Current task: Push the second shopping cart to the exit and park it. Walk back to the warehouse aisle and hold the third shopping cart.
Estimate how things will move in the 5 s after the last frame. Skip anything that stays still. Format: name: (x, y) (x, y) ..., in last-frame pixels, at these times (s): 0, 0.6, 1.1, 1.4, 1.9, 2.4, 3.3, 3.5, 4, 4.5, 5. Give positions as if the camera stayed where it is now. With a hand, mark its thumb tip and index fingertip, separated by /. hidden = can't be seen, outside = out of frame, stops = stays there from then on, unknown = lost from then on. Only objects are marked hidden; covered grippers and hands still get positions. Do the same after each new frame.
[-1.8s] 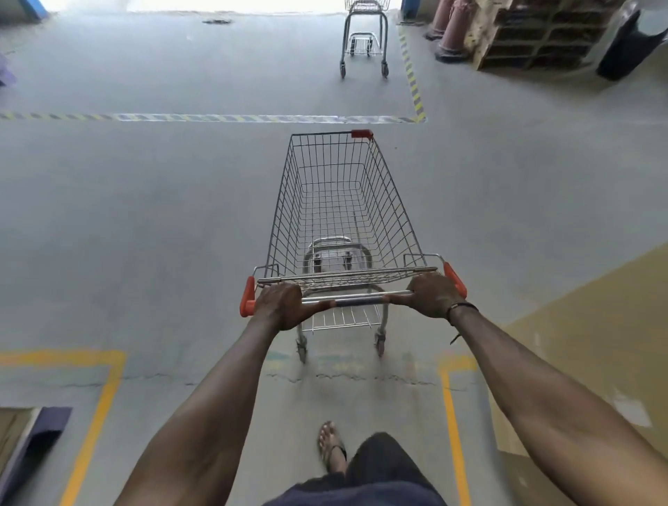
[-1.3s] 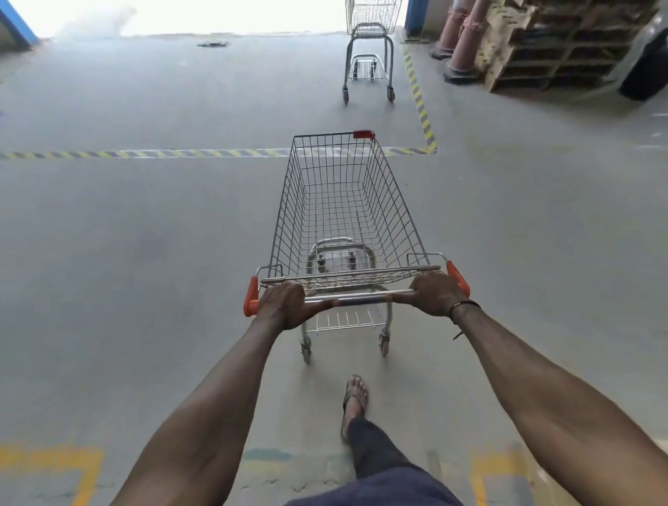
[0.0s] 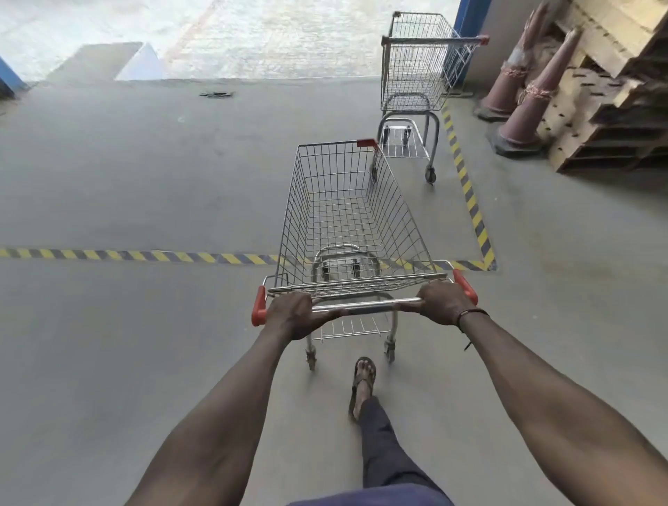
wire shopping cart with red front-right corner cap: (345, 234) (327, 132) (316, 80) (312, 61) (312, 38) (318, 28) (313, 40) (313, 40) (313, 40) hidden hidden
left hand: (344, 312)/(302, 322) (323, 168)/(295, 180) (304, 102)/(280, 110) (299, 81)/(276, 85) (301, 52)/(281, 59) (302, 39)/(284, 45) (325, 43)/(323, 39) (324, 54)/(328, 57) (306, 121)/(321, 129) (301, 234)/(316, 250) outside
right hand: (396, 302)/(433, 315) (358, 158)/(387, 176) (333, 96)/(357, 110) (324, 72)/(347, 92) (323, 46)/(344, 62) (324, 41)/(344, 56) (344, 56)/(351, 58) (344, 75)/(349, 79) (290, 171)/(292, 176) (223, 304)/(218, 315) outside

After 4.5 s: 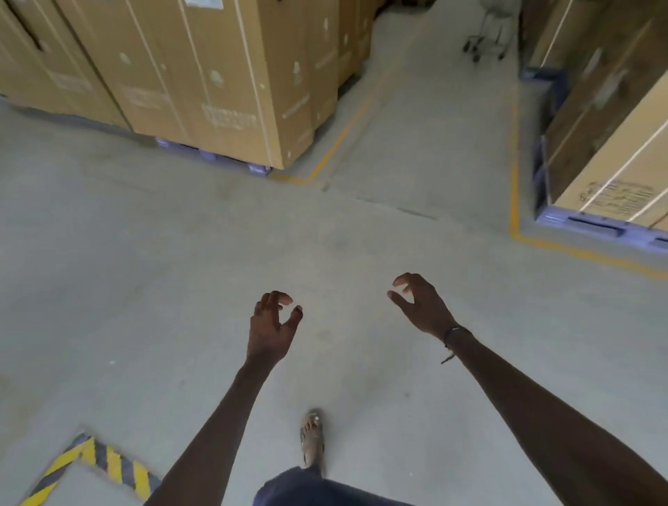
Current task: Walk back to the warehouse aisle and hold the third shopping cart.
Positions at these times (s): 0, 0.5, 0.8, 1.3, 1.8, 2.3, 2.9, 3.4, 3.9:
left hand: (298, 309)/(291, 305) (376, 169)/(371, 168) (414, 122)/(408, 122) (422, 74)/(417, 75) (441, 30)/(437, 33) (465, 4)/(462, 4) outside outside outside
right hand: (390, 293)/(394, 288) (450, 196)/(454, 196) (472, 145)/(476, 146) (461, 92)/(464, 93) (470, 48)/(472, 52) (490, 16)/(491, 20) outside/(498, 2) outside outside

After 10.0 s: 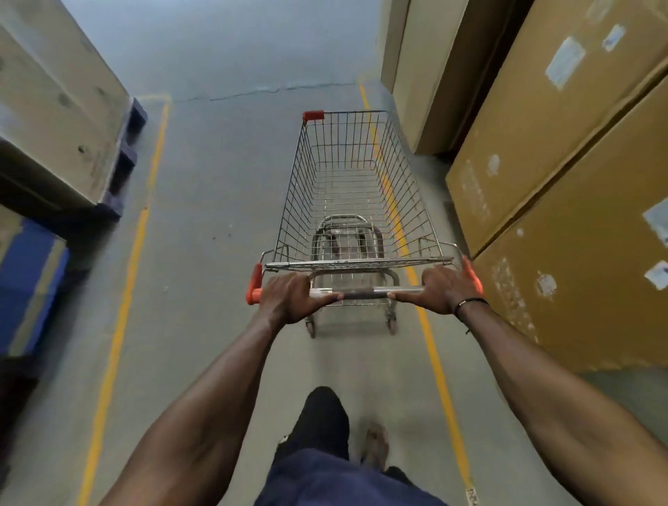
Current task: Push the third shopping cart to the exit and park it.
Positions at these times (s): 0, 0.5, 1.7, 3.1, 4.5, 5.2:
wire shopping cart with red front-left corner cap: (350, 209) (316, 92) outside outside outside outside
left hand: (342, 296)/(299, 303) (312, 153)/(283, 166) outside/(270, 4) outside outside outside
right hand: (391, 290)/(433, 299) (349, 147)/(382, 161) outside outside outside outside

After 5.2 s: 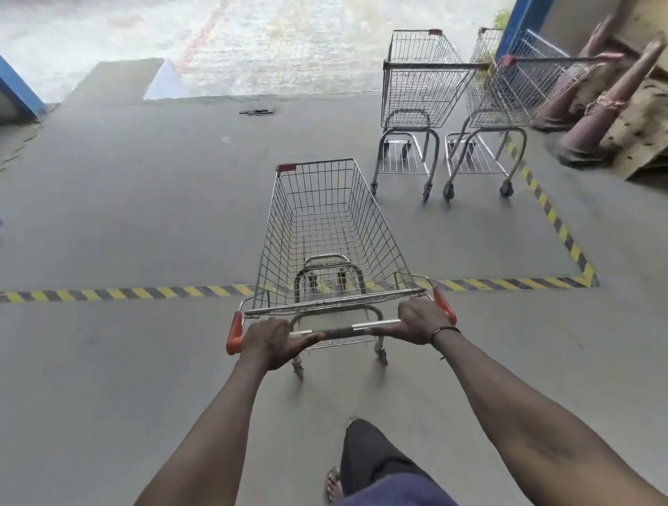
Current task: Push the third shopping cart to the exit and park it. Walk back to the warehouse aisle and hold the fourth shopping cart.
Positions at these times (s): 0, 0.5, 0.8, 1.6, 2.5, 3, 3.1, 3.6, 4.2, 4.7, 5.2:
wire shopping cart with red front-left corner cap: (327, 250) (298, 157) (293, 119) (302, 58) (312, 29) (343, 139) (343, 139) (343, 139) hidden hidden hidden
left hand: (324, 338)/(282, 345) (287, 212)/(255, 219) (280, 169)/(251, 175) (287, 91)/(267, 98) (310, 58)/(292, 70) (270, 49)/(264, 54) (250, 50)/(245, 58) (142, 80)/(139, 91) (22, 136)/(21, 151) outside outside
right hand: (369, 330)/(413, 329) (322, 209)/(356, 215) (310, 168)/(341, 178) (311, 93)/(335, 108) (329, 55)/(350, 66) (281, 39)/(297, 55) (264, 40)/(280, 53) (157, 69)/(179, 77) (30, 113)/(57, 121) outside outside

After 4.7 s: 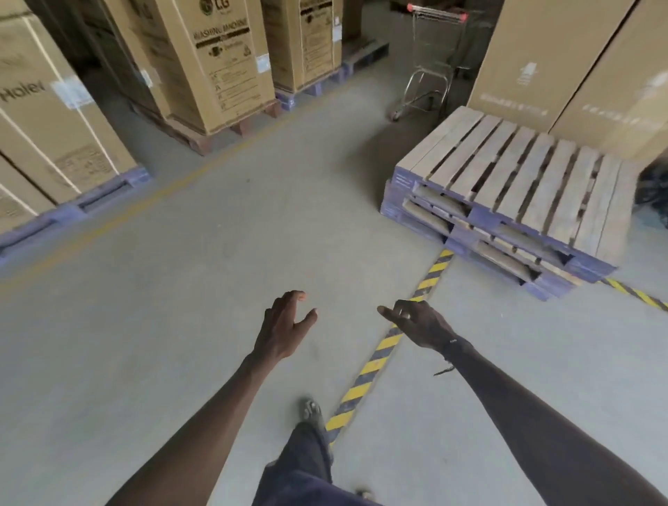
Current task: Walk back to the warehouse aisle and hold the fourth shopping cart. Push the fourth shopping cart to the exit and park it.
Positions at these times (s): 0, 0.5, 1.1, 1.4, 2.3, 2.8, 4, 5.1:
wire shopping cart with two red front corner caps: (433, 61) (433, 61) (433, 61) (433, 61) (433, 61) (433, 61) (448, 49) (446, 49)
left hand: (313, 310)/(306, 302) (294, 182)/(289, 181) (312, 103)/(307, 107) (317, 66)/(313, 68) (347, 18)/(347, 21) (379, 3)/(379, 6) (432, 6)/(425, 16) (421, 2)/(409, 6)
right hand: (381, 308)/(398, 326) (350, 187)/(360, 190) (352, 109)/(362, 116) (354, 69)/(364, 80) (368, 27)/(381, 40) (403, 3)/(415, 13) (447, 5)/(452, 27) (431, 15)/(441, 27)

